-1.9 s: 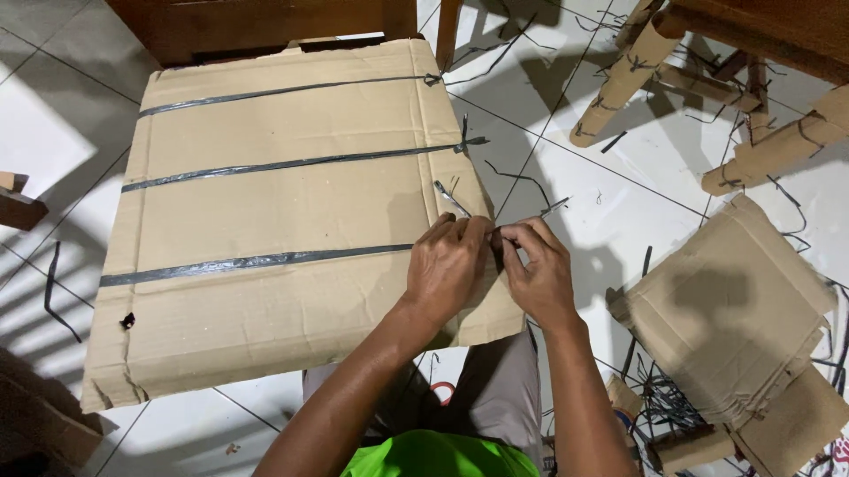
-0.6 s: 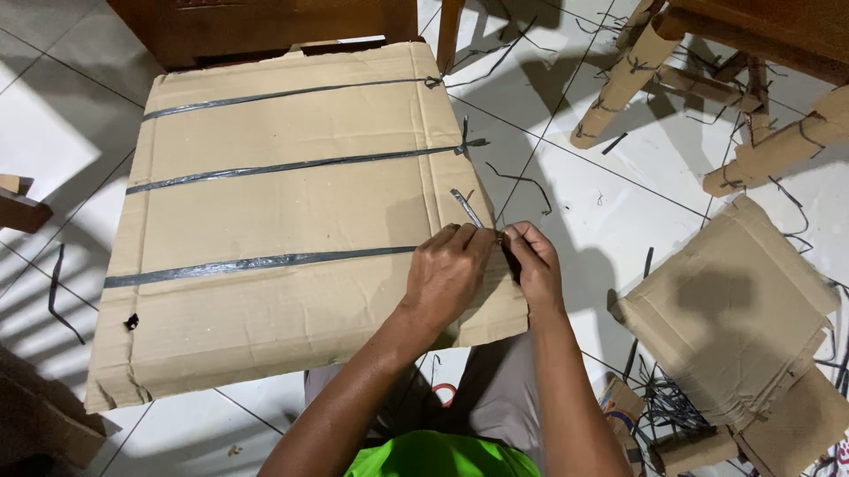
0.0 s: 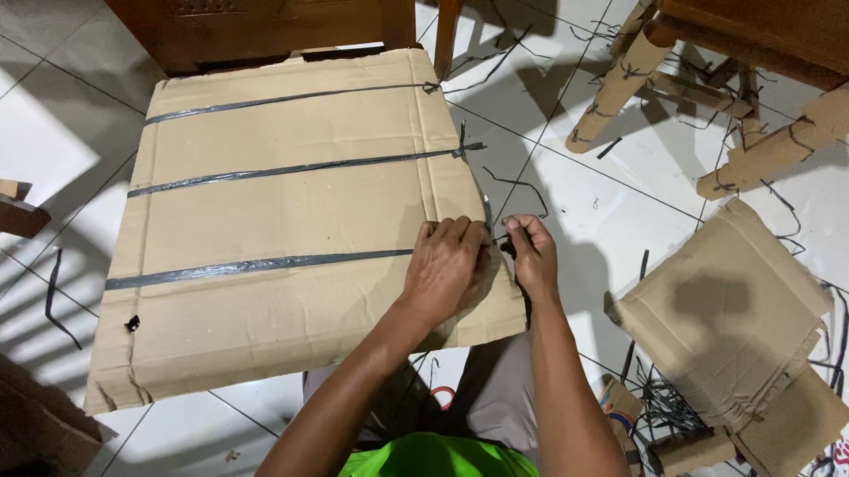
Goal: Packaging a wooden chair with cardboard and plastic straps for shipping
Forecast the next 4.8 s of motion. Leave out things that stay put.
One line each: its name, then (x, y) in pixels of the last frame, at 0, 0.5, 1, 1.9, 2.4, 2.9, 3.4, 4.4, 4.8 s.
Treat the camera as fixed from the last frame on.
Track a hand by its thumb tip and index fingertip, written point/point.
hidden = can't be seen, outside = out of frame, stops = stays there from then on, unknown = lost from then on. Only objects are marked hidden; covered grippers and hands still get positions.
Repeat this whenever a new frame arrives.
wooden chair wrapped in cardboard: (302, 212) (302, 212) (302, 212) (302, 212) (302, 212) (297, 209) (316, 199) (286, 201) (232, 168)
black plastic strap: (302, 260) (301, 261) (303, 262) (301, 263) (300, 261) (231, 207) stops
left hand: (479, 261)/(481, 244) (491, 258)/(482, 247) (500, 257)/(485, 252) (497, 258)/(488, 250) (496, 263)/(487, 246) (328, 280)/(324, 256) (147, 264)/(142, 290) (104, 248)/(122, 287) (59, 215)/(88, 255)
right hand: (513, 221)/(507, 223) (525, 231)/(514, 237) (498, 201)/(489, 212) (511, 189)/(518, 198) (515, 193)/(515, 193) (499, 215)/(525, 190) (475, 217)/(499, 226) (488, 235)/(480, 248) (437, 205)/(430, 217)

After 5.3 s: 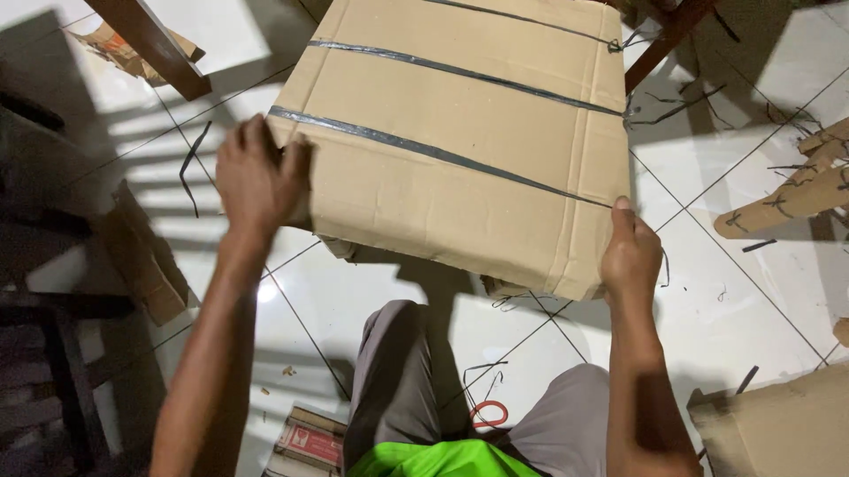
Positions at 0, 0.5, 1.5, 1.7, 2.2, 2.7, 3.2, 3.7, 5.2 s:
wooden chair wrapped in cardboard: (458, 113) (447, 113) (451, 110) (450, 105) (448, 110) (451, 111) (443, 118) (435, 125) (462, 141)
left hand: (303, 143)/(275, 125) (438, 256)/(447, 189) (440, 212)/(449, 193) (443, 211)/(449, 191) (436, 222)/(429, 185) (433, 236)/(438, 197) (438, 210)/(448, 206) (445, 215)/(447, 210) (590, 471)/(591, 468)
right hand: (623, 206)/(608, 223) (508, 271)/(516, 214) (530, 235)/(522, 216) (529, 234)/(522, 217) (531, 240)/(525, 223) (536, 251)/(526, 223) (535, 232)/(527, 211) (536, 231)/(527, 209) outside

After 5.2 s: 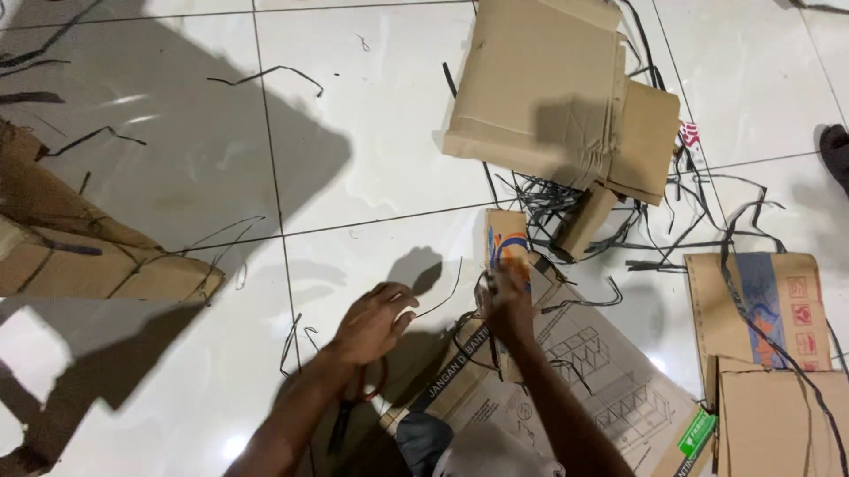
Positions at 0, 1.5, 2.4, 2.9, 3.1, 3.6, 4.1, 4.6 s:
black plastic strap: hidden (471, 266) (316, 345) (356, 336) (297, 345) (311, 342) (225, 412) (167, 396)
cardboard strip with blue and orange print: (508, 285) (460, 314) (428, 294) stops
left hand: (409, 315)/(412, 308) (434, 329)/(427, 295) (210, 334)/(222, 329) (356, 348)/(356, 338) (223, 361)/(233, 358) (265, 341)/(287, 336) (79, 407)/(97, 403) (180, 408)/(194, 403)
right hand: (480, 281)/(488, 270) (449, 318)/(434, 288) (396, 369)/(388, 360) (371, 342)/(362, 335) (365, 349)/(365, 350) (327, 365)/(331, 367) (334, 409)/(342, 400) (164, 421)/(143, 396)

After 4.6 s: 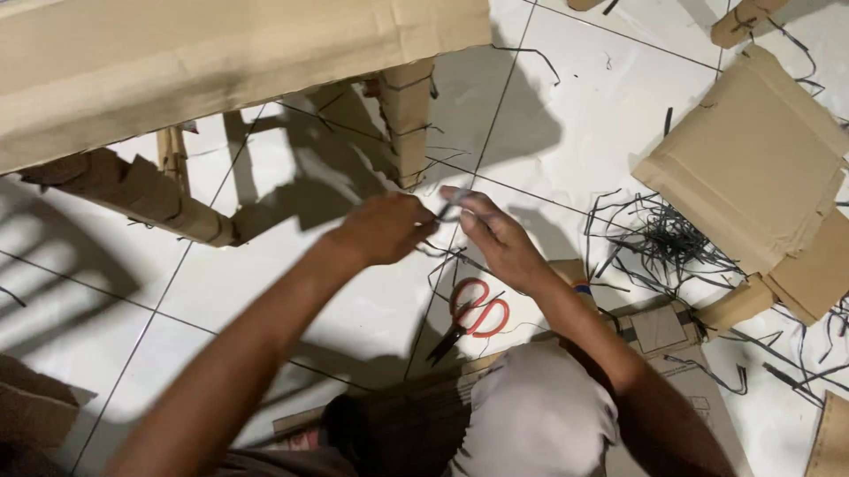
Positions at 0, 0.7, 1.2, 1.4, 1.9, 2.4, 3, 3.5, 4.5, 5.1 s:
black plastic strap: (444, 212) (216, 196) (210, 122) (223, 113) (247, 96) (248, 106) (238, 112) (226, 113) (220, 106) (231, 113)
left hand: (434, 230)/(430, 237) (83, 242)/(100, 245) outside outside outside outside outside outside outside outside
right hand: (464, 217)/(444, 198) (383, 100)/(366, 114) (511, 23)/(510, 22) (511, 6)/(502, 2) outside outside outside outside outside outside

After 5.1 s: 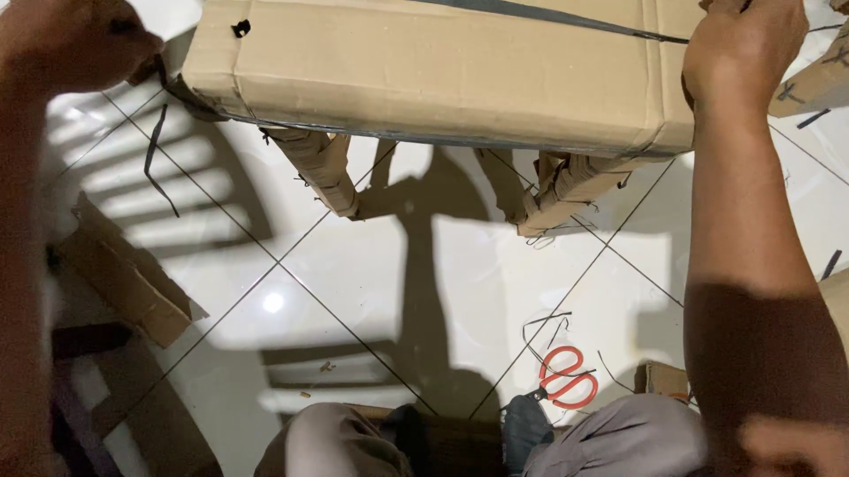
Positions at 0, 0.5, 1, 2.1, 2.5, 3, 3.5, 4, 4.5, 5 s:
black plastic strap: (451, 140) (509, 26) (457, 142) (504, 217) (459, 269) (462, 142) (459, 141) (459, 145) (457, 147) (468, 168)
left hand: (144, 50)/(123, 63) (149, 5)/(120, 19) outside/(192, 33) (270, 198)/(243, 123) (239, 230)/(225, 144) (257, 189)/(210, 136) (227, 198)/(204, 200) (246, 205)/(243, 195) (211, 194)/(246, 208) (166, 196)/(243, 195)
right hand: outside outside (724, 1)/(710, 4) outside (466, 124)/(437, 107) (308, 197)/(268, 106) (321, 183)/(272, 113) (316, 166)/(272, 112) (301, 164)/(273, 110) (283, 189)/(286, 180)

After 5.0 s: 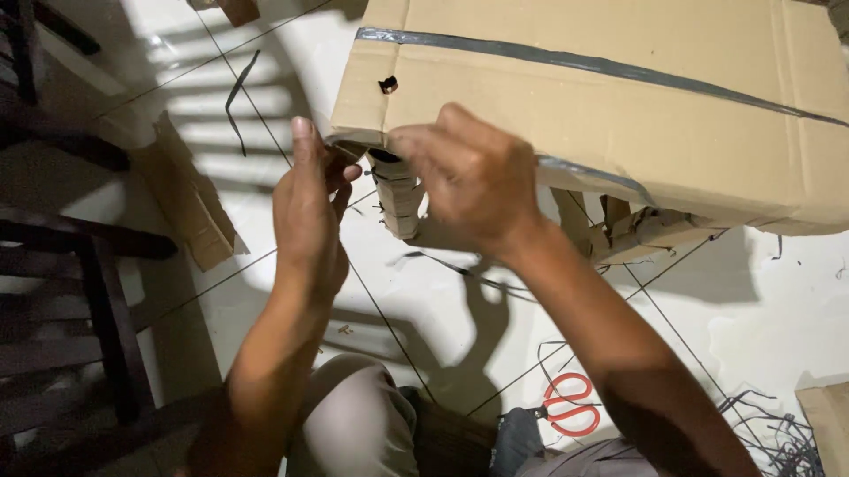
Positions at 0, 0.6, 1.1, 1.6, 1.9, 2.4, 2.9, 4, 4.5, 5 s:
black plastic strap: (570, 167) (479, 224) (366, 166) (373, 162) (397, 165) (454, 181) (568, 196) (599, 191) (581, 188) (588, 188)
left hand: (299, 124)/(355, 143) (313, 145)/(341, 146) (315, 104)/(337, 110) (324, 90)/(330, 126) (322, 78)/(333, 105) (314, 80)/(340, 95) (298, 96)/(334, 113) (304, 104)/(323, 123) (302, 103)/(323, 120) (306, 110)/(326, 108)
right hand: (401, 144)/(398, 138) (362, 178)/(358, 170) (373, 170)/(371, 171) (386, 171)/(384, 168) (414, 175)/(409, 174) (482, 200)/(472, 185) (743, 247)/(738, 246) (848, 218)/outside outside (783, 112)/(780, 124)

